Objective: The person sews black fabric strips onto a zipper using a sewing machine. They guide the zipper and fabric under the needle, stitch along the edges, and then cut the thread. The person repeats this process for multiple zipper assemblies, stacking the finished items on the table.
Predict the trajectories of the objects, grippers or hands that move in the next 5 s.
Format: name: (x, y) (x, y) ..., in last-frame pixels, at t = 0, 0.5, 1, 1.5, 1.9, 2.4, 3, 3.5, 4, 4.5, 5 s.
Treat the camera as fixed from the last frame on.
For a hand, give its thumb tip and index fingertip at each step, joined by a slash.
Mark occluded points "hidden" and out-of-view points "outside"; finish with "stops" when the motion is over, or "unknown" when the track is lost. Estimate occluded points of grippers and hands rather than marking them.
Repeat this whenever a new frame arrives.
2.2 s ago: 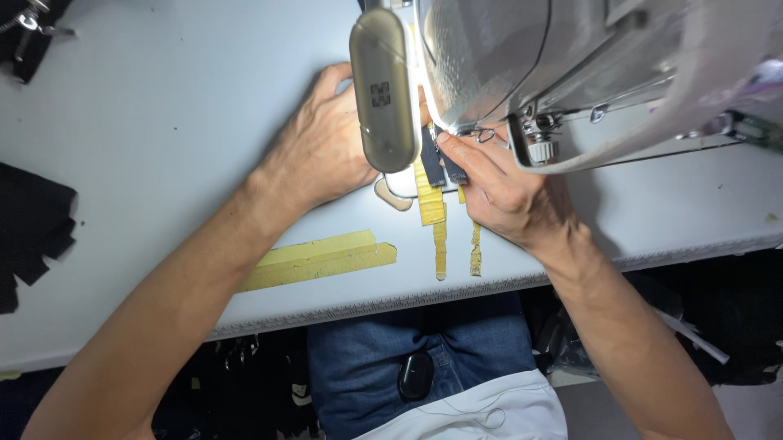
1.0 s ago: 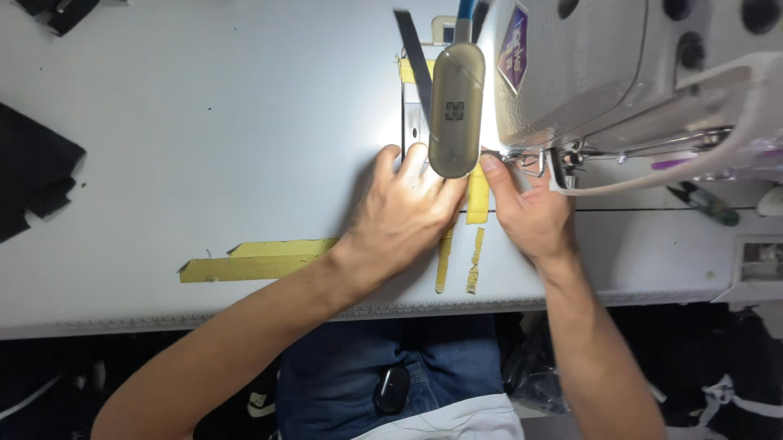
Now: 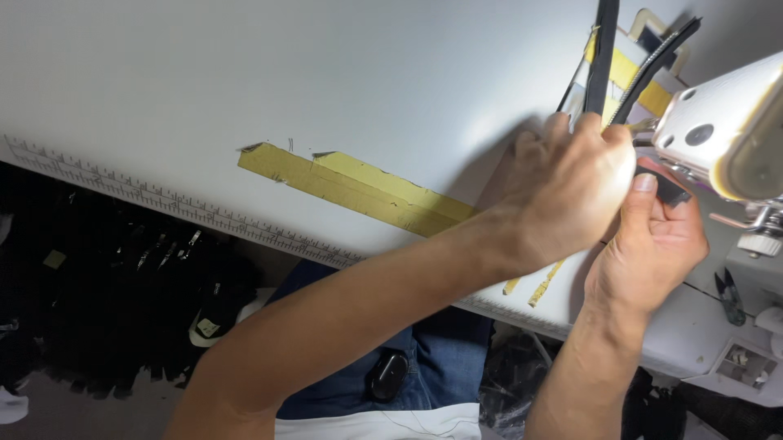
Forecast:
black zipper with sewn fabric strips: (618, 117) (650, 93) (594, 155) (593, 159) (603, 154) (610, 150) (656, 127) (672, 131) (631, 206) (681, 109) (650, 101)
left hand: (616, 173)/(609, 167) (610, 137)/(622, 140) (672, 94)/(672, 88) (647, 103)/(651, 109) (657, 110)/(650, 121) (603, 146)/(610, 143) (560, 194)/(583, 194) (614, 208)/(653, 192) (623, 200)/(639, 203) (631, 208)/(640, 193) (599, 201)/(603, 195)
right hand: (648, 182)/(651, 168) (597, 214)/(595, 178) (587, 199)/(583, 186) (588, 204)/(590, 190) (581, 206)/(581, 195) (598, 208)/(599, 195) (626, 230)/(632, 215) (641, 226)/(653, 214) (647, 252)/(662, 241) (651, 197)/(651, 199) (608, 214)/(609, 203)

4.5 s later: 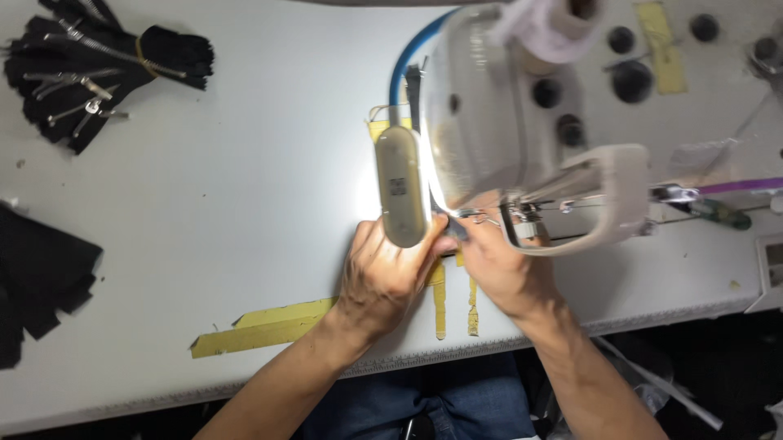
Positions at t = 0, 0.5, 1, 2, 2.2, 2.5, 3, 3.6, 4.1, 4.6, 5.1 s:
black zipper with sewn fabric strips: (425, 159) (421, 154) (422, 145) (415, 119) (402, 119) (331, 68) (278, 273) (276, 290) stops
left hand: (442, 244)/(442, 228) (431, 244)/(435, 235) (429, 247)/(433, 238) (420, 213)/(420, 183) (408, 162)/(399, 132) (357, 118)/(350, 83) (276, 332)/(270, 300) (251, 348)/(243, 321) (293, 330)/(271, 295) (306, 323)/(276, 284) (302, 312)/(305, 269)
right hand: (457, 223)/(458, 225) (461, 240)/(453, 233) (465, 248)/(452, 239) (440, 262)/(469, 239) (442, 291)/(467, 250) (398, 367)/(399, 348) (367, 348)/(359, 335) (367, 286)/(353, 252) (347, 261)/(342, 251) (339, 259)/(344, 244) (333, 261)/(340, 237)

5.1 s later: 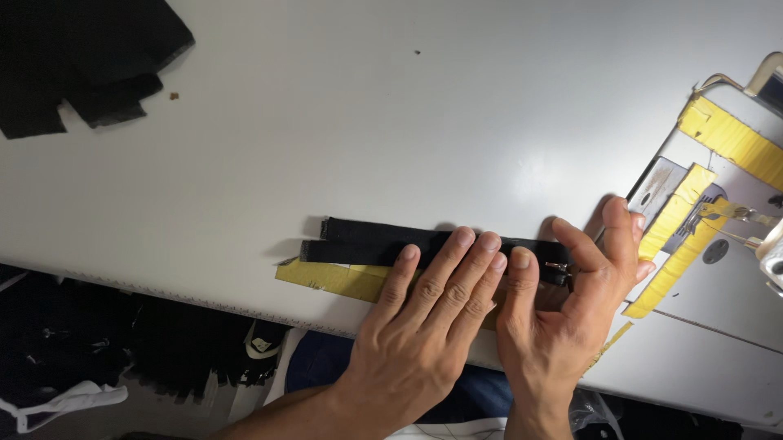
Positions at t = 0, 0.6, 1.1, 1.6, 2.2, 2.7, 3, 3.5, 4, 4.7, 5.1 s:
black zipper with sewn fabric strips: (434, 251) (442, 254) (425, 270) (345, 396) (148, 342) hidden hidden hidden hidden hidden hidden
large stack of sewn black zippers: (184, 348) (184, 348) (184, 348) (184, 348) (184, 348) (184, 348) (184, 348) (175, 333) (142, 345) (172, 319) (175, 346)
left hand: (483, 318)/(503, 258) (363, 280)/(356, 239) (375, 294)/(380, 293) (321, 395)/(329, 378) (209, 359)/(164, 355) (227, 331)/(163, 310) (246, 334)/(149, 305) (216, 328)/(150, 293) (206, 334)/(153, 286) (217, 322)/(153, 285) (204, 337)/(160, 300)
right hand: (531, 259)/(559, 235) (558, 267)/(555, 232) (513, 293)/(524, 288) unknown

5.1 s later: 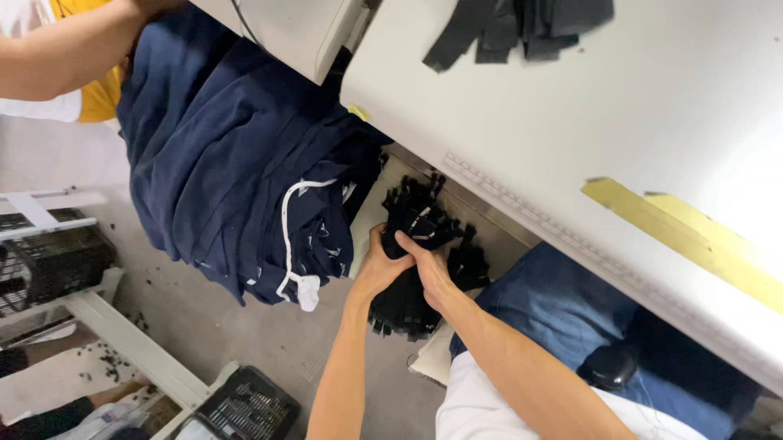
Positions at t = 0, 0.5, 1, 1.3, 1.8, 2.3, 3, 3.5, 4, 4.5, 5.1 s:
large stack of sewn black zippers: (410, 259) (418, 258) (406, 267) (390, 306) outside outside outside outside stops
left hand: (421, 264)/(389, 232) (414, 247)/(381, 230) (414, 254)/(380, 234) (398, 291)/(351, 264) outside/(780, 104) outside outside outside outside outside outside
right hand: (389, 237)/(425, 247) (407, 245)/(443, 249) (386, 233)/(398, 248) (374, 284)/(371, 281) unknown

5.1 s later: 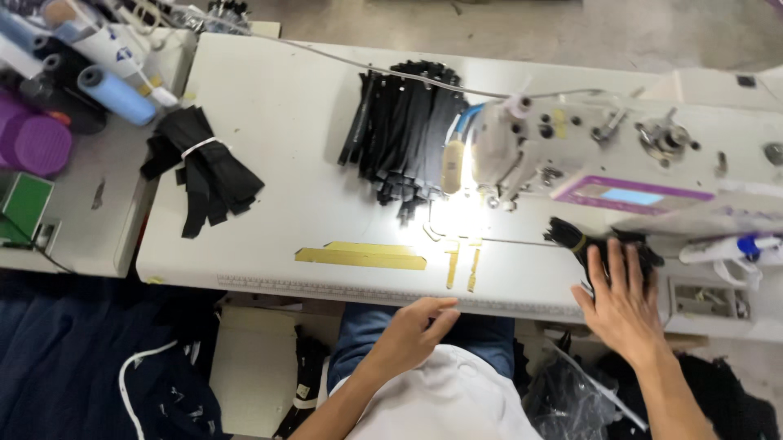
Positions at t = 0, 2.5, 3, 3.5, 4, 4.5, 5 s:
rubber-banded bundle of black zippers: (606, 254) (517, 265) stops
white-tied bundle of black fabric strips: (202, 165) (202, 165) (202, 165) (220, 164) (435, 292) (535, 398) (519, 383)

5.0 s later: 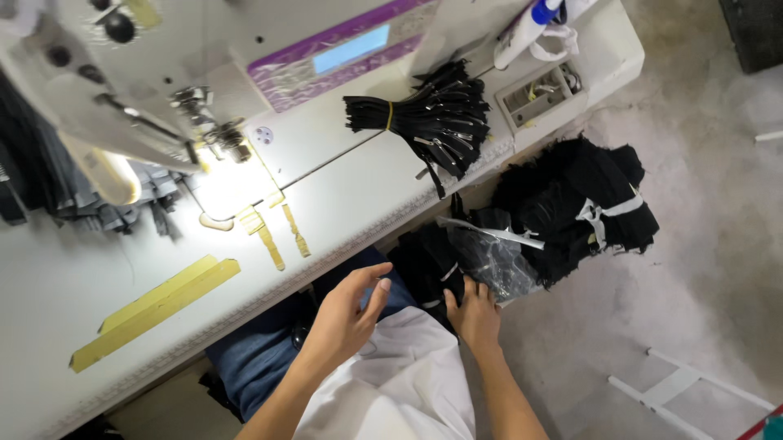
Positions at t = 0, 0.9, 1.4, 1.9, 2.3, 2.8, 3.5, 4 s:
rubber-banded bundle of black zippers: (426, 120) (431, 84) (427, 102) stops
single black metal-toothed zipper: hidden hidden hidden hidden (466, 205) (458, 265) (440, 269) (456, 218)
left hand: (389, 290)/(394, 276) (287, 329)/(296, 312) (299, 325)/(307, 306) (439, 272)/(437, 260) (471, 207)/(465, 216) (419, 249)/(431, 245) (387, 261)/(396, 256) (449, 221)/(449, 226)
right hand: (449, 299)/(467, 283) (393, 98)/(404, 57) (472, 152)/(474, 149) (493, 292)/(486, 279) (485, 302)/(480, 285) (504, 281)/(516, 258) (492, 302)/(496, 255) (486, 231)/(483, 225)

